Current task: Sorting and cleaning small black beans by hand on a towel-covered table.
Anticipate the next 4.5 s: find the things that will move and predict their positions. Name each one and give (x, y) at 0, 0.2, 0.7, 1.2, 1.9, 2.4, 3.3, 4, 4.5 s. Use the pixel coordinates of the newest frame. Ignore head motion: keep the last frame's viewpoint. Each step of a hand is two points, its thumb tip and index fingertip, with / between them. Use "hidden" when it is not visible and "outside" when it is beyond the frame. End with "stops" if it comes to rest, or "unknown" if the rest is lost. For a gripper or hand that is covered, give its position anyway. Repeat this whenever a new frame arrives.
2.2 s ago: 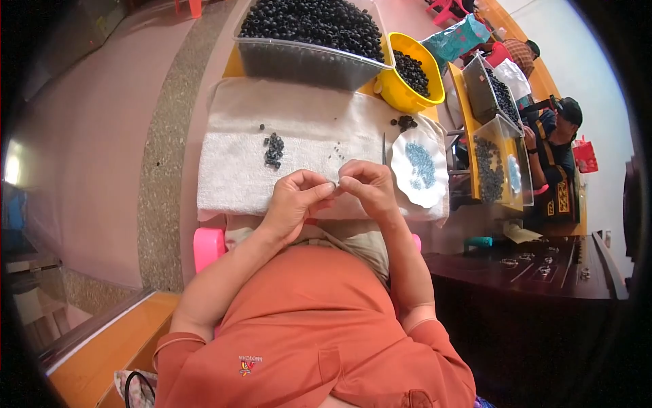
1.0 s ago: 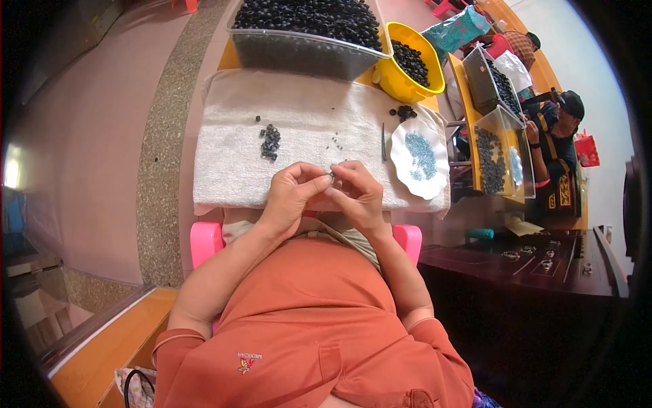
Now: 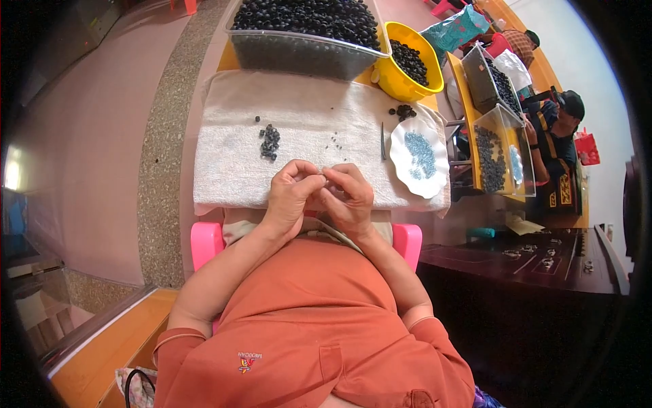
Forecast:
small black bead: (325, 180) (327, 173) (326, 173) (328, 173) (374, 145) (442, 96) (449, 92) (465, 73) (443, 67)
right hand: (320, 189)/(325, 172) (323, 184)/(328, 166) (325, 179)/(329, 166) (327, 181)/(332, 167) (369, 153)/(378, 139) (432, 99)/(443, 89) (441, 94)/(450, 85) (458, 74)/(467, 68) (440, 67)/(449, 63)

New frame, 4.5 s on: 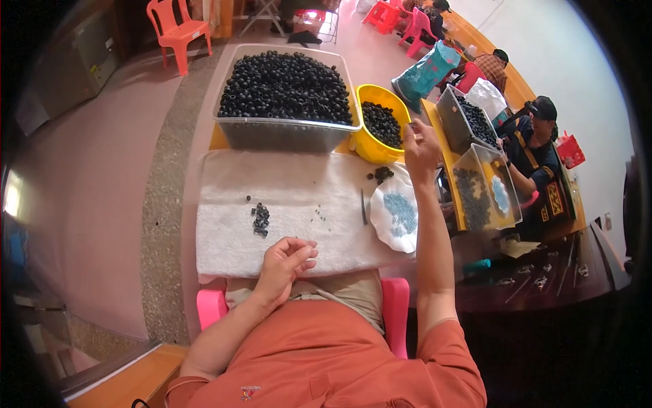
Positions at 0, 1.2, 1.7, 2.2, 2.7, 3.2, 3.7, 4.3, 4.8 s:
right hand: (409, 126)/(417, 120) (377, 152)/(378, 146) (308, 195)/(307, 187) (265, 202)/(249, 199) (282, 206)/(271, 204) (321, 113)/(319, 105) (313, 107)/(311, 93) (291, 92)/(286, 77) (288, 77)/(300, 57)

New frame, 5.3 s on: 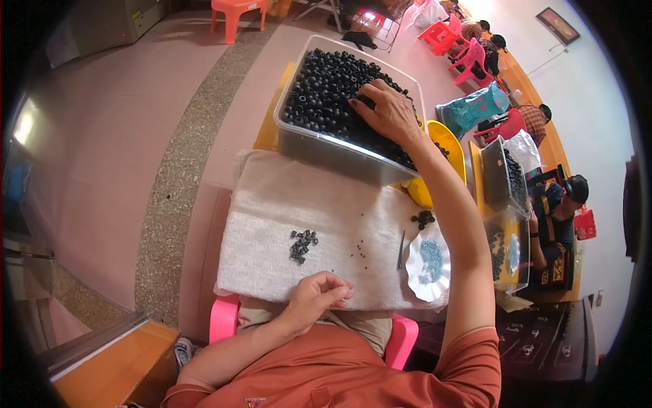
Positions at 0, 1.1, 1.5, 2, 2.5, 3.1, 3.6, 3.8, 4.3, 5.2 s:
handful of black beads: (367, 102) (390, 102) (370, 191) (331, 225) (330, 226) (330, 225) (337, 228) stops
right hand: (354, 103)/(363, 96) (378, 94)/(387, 92) (353, 174)/(359, 165) (324, 221)/(334, 218) (325, 228)/(332, 215) (338, 226)/(340, 215) (367, 206)/(367, 200) (383, 187)/(384, 182) (340, 96)/(346, 67) (353, 93)/(365, 86)

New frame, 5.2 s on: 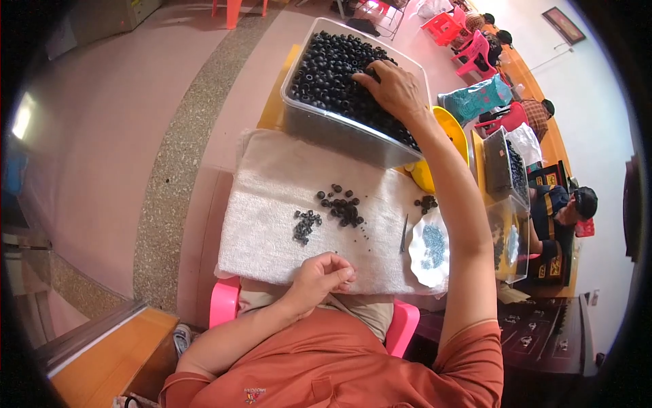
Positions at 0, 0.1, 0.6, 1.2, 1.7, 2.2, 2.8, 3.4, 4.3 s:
handful of black beads: (373, 75) (376, 77) (403, 81) (343, 191) (341, 194) stops
small black bead: hidden hidden hidden hidden hidden hidden (388, 215) (385, 215) (356, 269)
right hand: (360, 76)/(372, 69) (362, 77)/(374, 71) (381, 77)/(389, 75) (336, 188)/(340, 185) (334, 194)/(337, 187) (347, 194)/(348, 190) (404, 183)/(394, 182) (386, 216)/(385, 209) (353, 274)/(355, 266)

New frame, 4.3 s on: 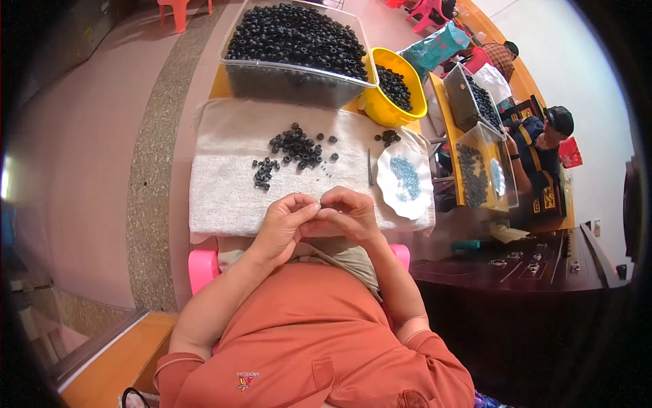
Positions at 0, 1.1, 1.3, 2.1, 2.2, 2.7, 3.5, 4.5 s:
left hand: (315, 206)/(316, 203) (322, 219)/(316, 210) stops
right hand: (322, 214)/(322, 205) (320, 224)/(325, 216) (318, 221)/(323, 215) (405, 194)/(404, 188) (402, 195)/(400, 190) (399, 193)/(395, 187) (397, 193)/(399, 187) (402, 188)/(401, 183)

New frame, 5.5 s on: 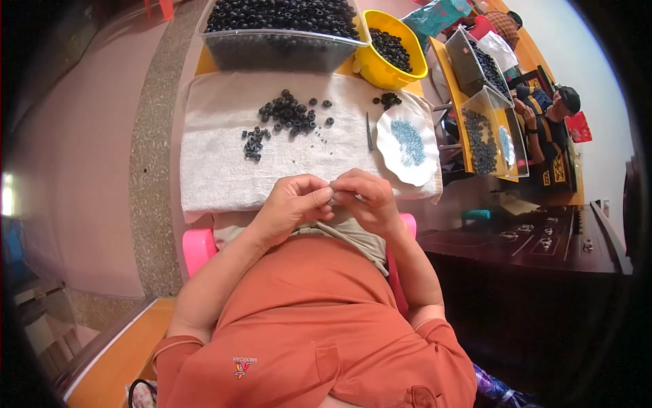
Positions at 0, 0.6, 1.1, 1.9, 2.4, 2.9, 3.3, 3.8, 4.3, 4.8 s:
right hand: (338, 195)/(335, 186) (334, 188)/(334, 184) (336, 192)/(335, 187) (335, 190)/(334, 185) (368, 171)/(370, 165) (413, 159)/(414, 152) (341, 185)/(342, 190) (335, 180)/(330, 191) (331, 188)/(328, 181) (336, 189)/(335, 188)

